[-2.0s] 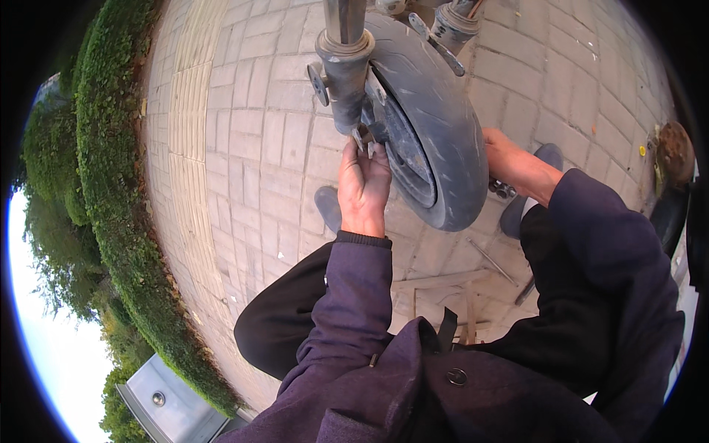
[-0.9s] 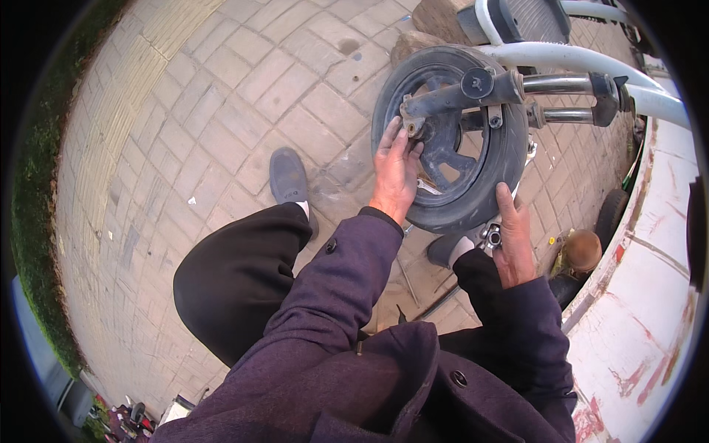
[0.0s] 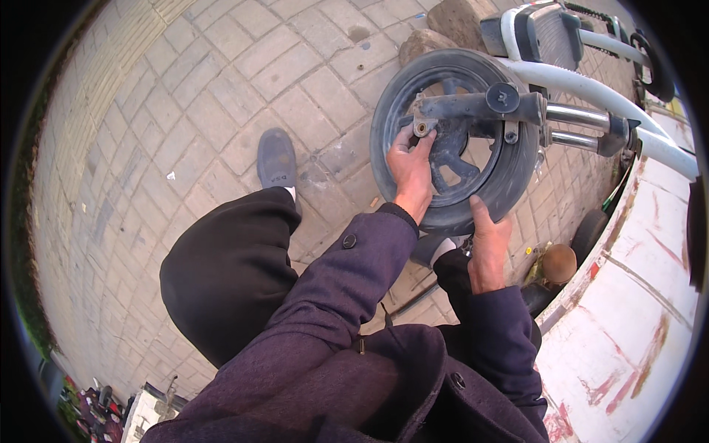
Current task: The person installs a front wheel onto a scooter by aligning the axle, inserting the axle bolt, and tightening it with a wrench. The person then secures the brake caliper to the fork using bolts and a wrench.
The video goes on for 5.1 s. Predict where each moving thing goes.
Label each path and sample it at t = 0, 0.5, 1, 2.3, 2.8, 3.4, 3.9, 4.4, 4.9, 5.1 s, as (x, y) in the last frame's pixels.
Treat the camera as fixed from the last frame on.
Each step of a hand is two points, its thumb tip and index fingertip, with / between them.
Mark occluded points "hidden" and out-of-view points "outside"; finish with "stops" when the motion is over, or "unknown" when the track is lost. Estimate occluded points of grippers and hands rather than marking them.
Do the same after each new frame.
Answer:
silver dog-bone socket wrench: (469, 244) (467, 246) (471, 246) (478, 245) (478, 244) (481, 242) (486, 239) (494, 235) stops
right hand: (474, 198)/(482, 191) (472, 199)/(478, 193) (479, 201)/(484, 192) (485, 200)/(489, 191) (483, 200)/(488, 189) (525, 203)/(496, 191) (496, 198)/(482, 193) stops

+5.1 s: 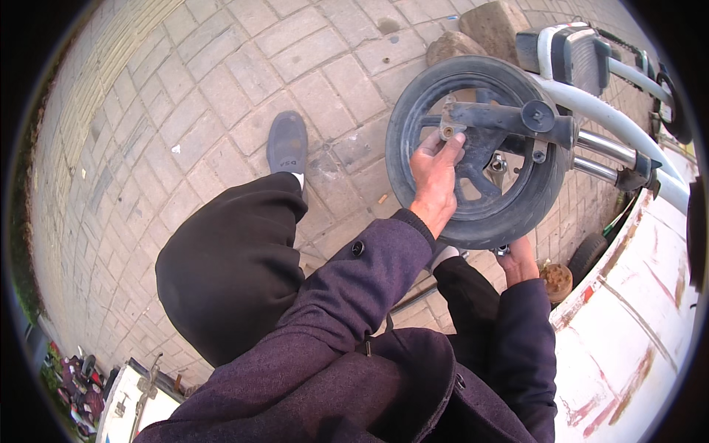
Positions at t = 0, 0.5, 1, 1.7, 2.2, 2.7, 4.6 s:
silver dog-bone socket wrench: (501, 249) (494, 175) hidden hidden hidden hidden (478, 234)
left hand: (461, 137)/(456, 128) (459, 135)/(454, 125) (460, 135)/(454, 123) (459, 132)/(453, 121) (458, 131)/(454, 121) (458, 131)/(453, 121) (433, 116)/(425, 117)
right hand: (503, 213)/(494, 207) (500, 212)/(490, 206) (497, 209)/(487, 204) (495, 208)/(487, 201) (495, 207)/(488, 200) (495, 208)/(486, 200) (477, 208)/(470, 209)

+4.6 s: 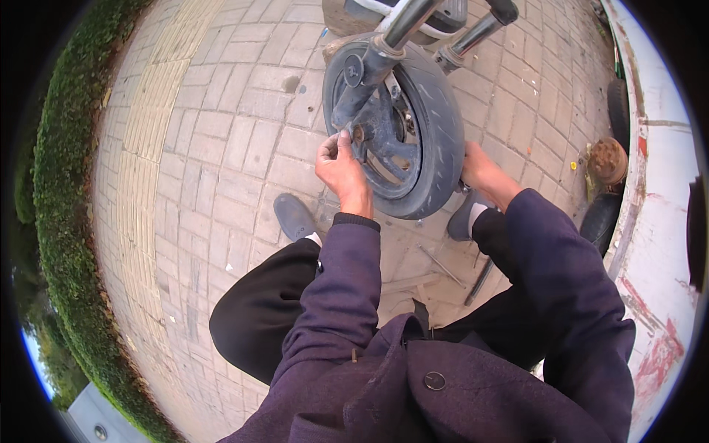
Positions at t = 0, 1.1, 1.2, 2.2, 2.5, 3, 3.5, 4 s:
scooter front wheel with black tire: (397, 127) (358, 114) (358, 113) (367, 122) (355, 123) (365, 126) (401, 123) (396, 116)
silver dog-bone socket wrench: (462, 184) (418, 191) (418, 193) (412, 227) (404, 234) (419, 242) stops
left hand: (344, 131)/(343, 135) (406, 147)/(358, 117) (408, 148)/(359, 118) (420, 159)/(370, 121) (405, 169)/(363, 126) (418, 183)/(372, 133) (450, 187)/(404, 143) (324, 150)/(310, 120)
right hand: (446, 162)/(443, 167) (405, 192)/(401, 197) (397, 194)/(394, 200) (414, 248)/(414, 248) (405, 251)/(404, 251) (418, 220)/(418, 222) (420, 162)/(400, 162) (444, 153)/(427, 152)

